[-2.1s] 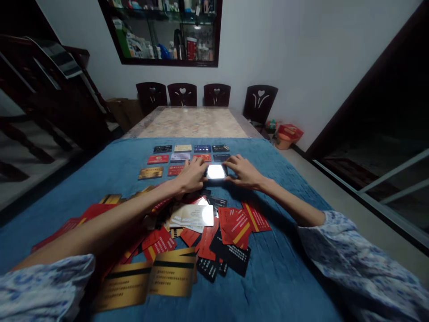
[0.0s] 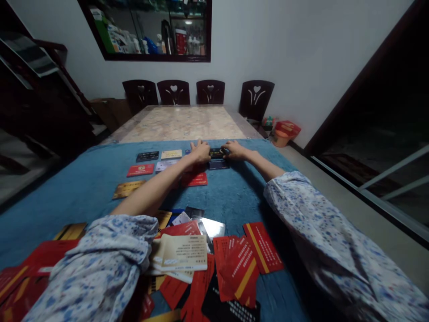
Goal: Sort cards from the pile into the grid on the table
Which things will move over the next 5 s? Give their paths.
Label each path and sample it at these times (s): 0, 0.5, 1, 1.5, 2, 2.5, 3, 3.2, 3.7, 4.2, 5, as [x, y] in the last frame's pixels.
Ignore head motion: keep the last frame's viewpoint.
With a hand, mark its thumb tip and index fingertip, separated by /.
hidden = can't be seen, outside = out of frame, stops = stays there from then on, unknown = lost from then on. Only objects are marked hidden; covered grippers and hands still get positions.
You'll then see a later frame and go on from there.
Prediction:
red card with gold stripe: [263, 247] [263, 247] [263, 247] [263, 247] [263, 247] [263, 247] [263, 247] [263, 247] [264, 244] [251, 229] [244, 215]
left hand: [208, 158]/[211, 155] [209, 158]/[211, 155] [208, 159]/[211, 154] [206, 157]/[212, 151] [202, 168]/[208, 162] [214, 189]/[223, 183] [240, 224]/[257, 228] [241, 233]/[266, 241] [236, 233]/[265, 240] [229, 227]/[242, 223] [233, 212]/[234, 214]
right hand: [224, 157]/[220, 150] [224, 156]/[219, 150] [224, 157]/[219, 151] [225, 156]/[220, 145] [226, 162]/[222, 160] [238, 185]/[236, 187] [258, 201]/[255, 203] [261, 205]/[257, 206] [259, 212]/[253, 209] [252, 222]/[248, 215] [253, 219]/[247, 216]

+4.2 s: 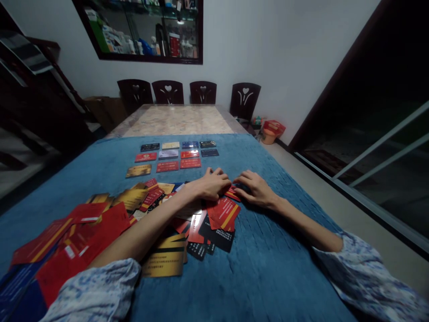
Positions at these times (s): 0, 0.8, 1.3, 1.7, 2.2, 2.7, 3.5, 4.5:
red card with gold stripe: [233, 193] [228, 184] [229, 178] [229, 177] [228, 177] [226, 176] [206, 169] [190, 163]
left hand: [217, 194]/[227, 192] [220, 183]/[221, 186] [211, 178]/[223, 180] [215, 175]/[223, 174] [216, 180]/[222, 174] [215, 183]/[220, 174] [196, 175]/[200, 167] [180, 170]/[184, 166]
right hand: [234, 189]/[232, 186] [234, 186]/[231, 186] [239, 179]/[233, 177] [237, 180]/[231, 174] [237, 182]/[231, 169] [234, 183]/[228, 168] [214, 176]/[211, 163] [198, 170]/[196, 161]

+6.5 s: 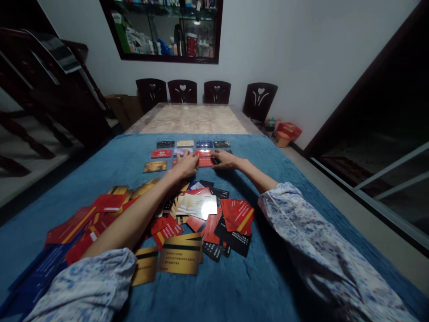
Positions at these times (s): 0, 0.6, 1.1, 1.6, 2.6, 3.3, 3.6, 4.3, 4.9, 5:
black card with cream back: [202, 205] [202, 205] [202, 205] [202, 205] [204, 198] [203, 193] [202, 189] [201, 183] stops
left hand: [195, 167]/[198, 166] [195, 173]/[202, 169] [193, 183]/[200, 180] [194, 199]/[196, 195] [195, 207]/[192, 204] [192, 196]/[193, 201] [190, 189]/[193, 194] [187, 184]/[197, 178] [192, 187]/[199, 174] [193, 188]/[199, 174]
right hand: [212, 168]/[211, 161] [217, 168]/[213, 164] [213, 181]/[210, 184] [206, 209]/[206, 198] [211, 208]/[205, 193] [211, 198]/[207, 195] [211, 190]/[208, 191] [212, 187]/[202, 176] [212, 189]/[202, 173] [212, 188]/[204, 172]

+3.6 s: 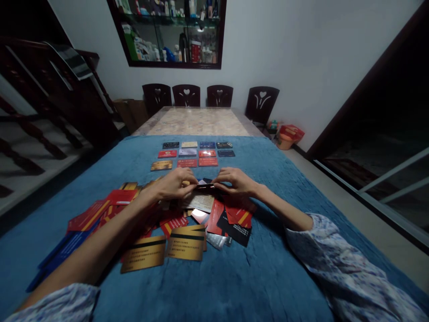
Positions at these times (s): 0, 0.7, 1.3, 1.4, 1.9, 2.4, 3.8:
black card with cream back: [205, 186] [204, 181] [205, 179] [204, 179] [208, 176] [212, 172] [224, 153]
left hand: [195, 185]/[197, 190] [191, 181]/[201, 176] [196, 184]/[203, 173] [197, 185]/[202, 172] [199, 183]/[203, 171] [203, 177]/[207, 168] [216, 157]/[220, 153]
right hand: [214, 186]/[211, 187] [215, 184]/[205, 174] [215, 186]/[206, 171] [215, 185]/[208, 171] [215, 184]/[211, 169] [219, 178]/[216, 165] [230, 159]/[227, 149]

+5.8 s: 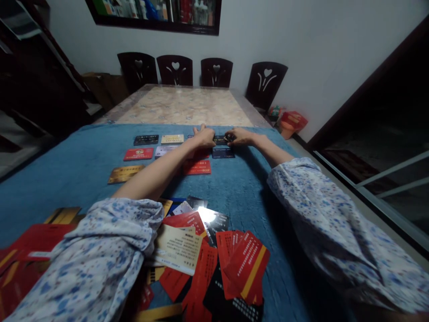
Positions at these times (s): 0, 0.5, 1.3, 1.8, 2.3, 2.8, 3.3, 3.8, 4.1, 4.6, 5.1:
red card with gold stripe: [247, 265] [247, 265] [247, 265] [247, 265] [247, 265] [247, 265] [247, 265] [247, 265] [246, 268] [243, 263] [236, 217]
gold card with black stripe: outside outside outside outside outside outside outside outside outside outside [180, 278]
black card with white text: [233, 302] [233, 302] [233, 302] [233, 302] [233, 302] [233, 302] [233, 302] [233, 302] [233, 302] [245, 313] [238, 246]
left hand: [213, 145]/[214, 142] [212, 147]/[215, 142] [212, 145]/[215, 141] [211, 147]/[218, 143] [211, 160]/[220, 155] [211, 179]/[221, 174] [215, 202]/[227, 195] [227, 231]/[237, 225] [237, 309]/[245, 265] outside/[255, 306] [239, 262]/[251, 239]
right hand: [228, 145]/[224, 138] [228, 146]/[224, 143] [232, 144]/[225, 140] [234, 143]/[227, 137] [236, 150]/[233, 151] [237, 171]/[235, 171] [242, 200]/[240, 201] [255, 242]/[247, 234] [255, 271]/[239, 250] [249, 261]/[233, 237] [241, 214]/[232, 208]

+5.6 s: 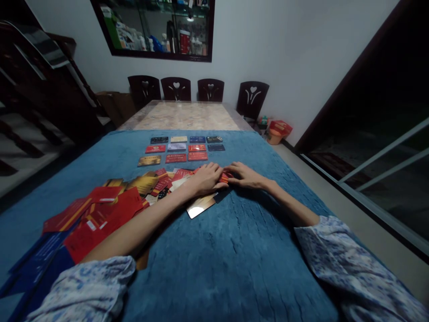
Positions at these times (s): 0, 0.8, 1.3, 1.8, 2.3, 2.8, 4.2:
red card with gold stripe: [225, 177] [222, 174] [222, 173] [223, 169] [222, 168] [222, 168] [209, 155]
left hand: [227, 185]/[221, 175] [218, 178]/[217, 179] [217, 176]/[214, 178] [212, 169]/[217, 170] [208, 167]/[215, 167] [208, 169]/[217, 164] [198, 163]/[203, 149]
right hand: [226, 181]/[221, 174] [229, 178]/[222, 174] [229, 176]/[223, 174] [234, 168]/[228, 167] [232, 168]/[227, 164] [230, 172]/[224, 163] [217, 163]/[210, 148]

